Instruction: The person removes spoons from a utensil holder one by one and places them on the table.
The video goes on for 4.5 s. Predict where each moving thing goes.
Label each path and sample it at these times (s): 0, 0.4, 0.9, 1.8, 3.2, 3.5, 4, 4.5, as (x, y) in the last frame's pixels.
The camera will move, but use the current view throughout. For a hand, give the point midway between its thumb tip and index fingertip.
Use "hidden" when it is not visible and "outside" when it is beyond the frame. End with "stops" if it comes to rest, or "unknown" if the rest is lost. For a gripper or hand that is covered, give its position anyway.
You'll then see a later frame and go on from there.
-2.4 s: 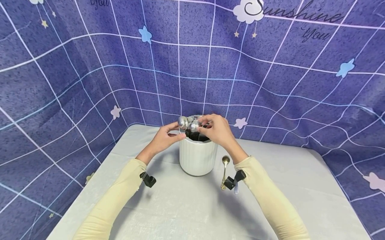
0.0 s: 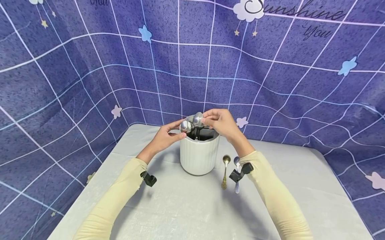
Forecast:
white-handled spoon: (197, 123) (198, 120) (199, 118) (204, 111) (242, 124) (245, 131) (248, 141) (250, 153)
right hand: (198, 120) (199, 115) (200, 109) (208, 97) (245, 107) (248, 114) (250, 124) (252, 135)

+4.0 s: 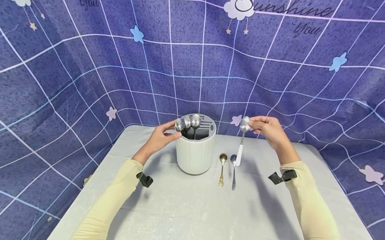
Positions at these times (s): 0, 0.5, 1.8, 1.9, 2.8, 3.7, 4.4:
white-handled spoon: (242, 139) (245, 151) (246, 167) (245, 168) (244, 171) (245, 173) (247, 180)
right hand: (244, 122) (246, 133) (244, 151) (244, 151) (244, 154) (245, 156) (251, 153)

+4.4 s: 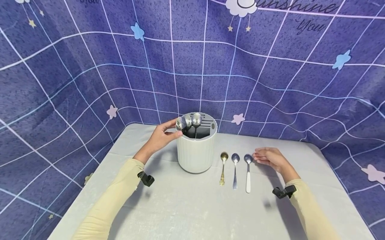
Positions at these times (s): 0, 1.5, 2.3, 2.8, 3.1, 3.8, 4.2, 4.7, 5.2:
long thin silver spoon: (196, 122) (196, 122) (196, 122) (196, 121) (196, 121) (197, 121) (196, 119) (197, 117) (195, 113)
right hand: (253, 152) (211, 117) (196, 116) (195, 118) (194, 119) (195, 118) (195, 115) (196, 109) (194, 100)

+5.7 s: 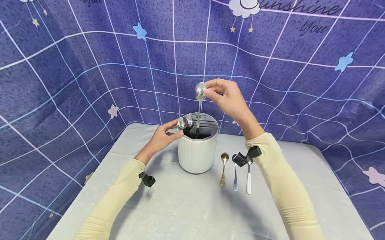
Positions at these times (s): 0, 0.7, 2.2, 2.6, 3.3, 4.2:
long thin silver spoon: (200, 107) (221, 102) (262, 140) (271, 148) (272, 161) (270, 169)
right hand: (200, 90) (224, 81) (262, 120) (270, 128) (269, 139) (264, 149)

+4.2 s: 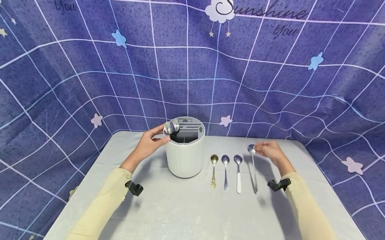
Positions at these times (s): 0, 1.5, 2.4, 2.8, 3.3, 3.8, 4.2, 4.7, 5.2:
right hand: (250, 148) (247, 155) (252, 157) (254, 153) (239, 134) (212, 119) (190, 117) (176, 119) (173, 122)

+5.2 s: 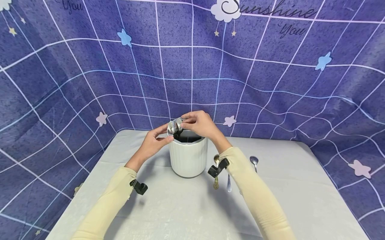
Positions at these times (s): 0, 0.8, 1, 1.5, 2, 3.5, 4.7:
plain silver spoon: (179, 124) (180, 125) (181, 125) (182, 124) (183, 122) (193, 108) (236, 123)
right hand: (177, 122) (178, 125) (178, 125) (180, 123) (181, 119) (194, 94) (239, 107)

